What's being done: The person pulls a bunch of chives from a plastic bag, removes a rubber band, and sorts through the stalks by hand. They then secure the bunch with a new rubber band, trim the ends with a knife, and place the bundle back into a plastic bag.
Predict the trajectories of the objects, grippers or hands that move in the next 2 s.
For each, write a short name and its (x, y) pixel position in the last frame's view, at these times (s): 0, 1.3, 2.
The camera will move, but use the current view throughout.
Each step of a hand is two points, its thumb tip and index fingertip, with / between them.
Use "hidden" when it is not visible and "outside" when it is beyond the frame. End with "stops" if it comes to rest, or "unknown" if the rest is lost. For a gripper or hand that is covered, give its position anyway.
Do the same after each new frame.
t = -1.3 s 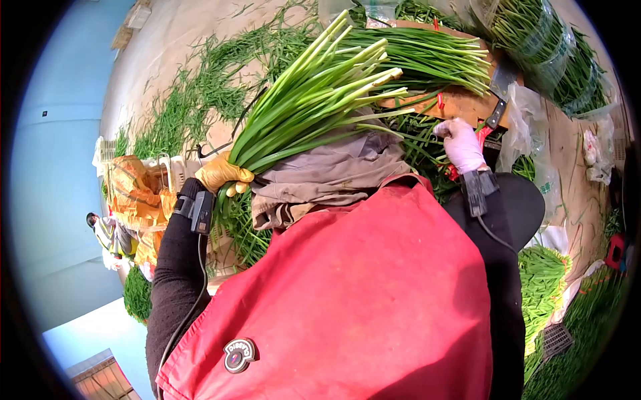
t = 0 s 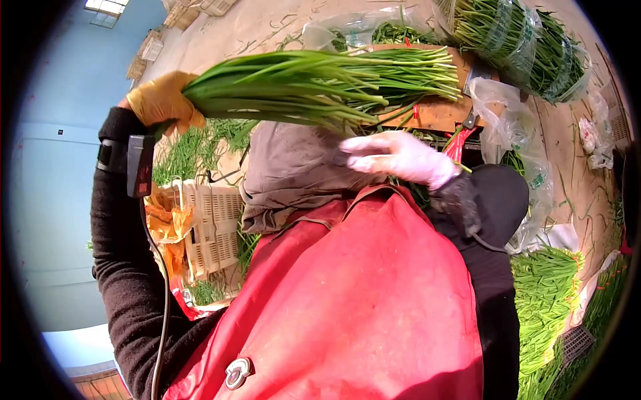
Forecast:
bunch of green chives: (275, 88) (302, 163) (309, 150)
left hand: (197, 124)/(204, 108) (260, 119)/(261, 115) (325, 104)/(327, 97)
right hand: (361, 166)/(348, 148) (360, 102)/(349, 100) (348, 100)/(340, 90)

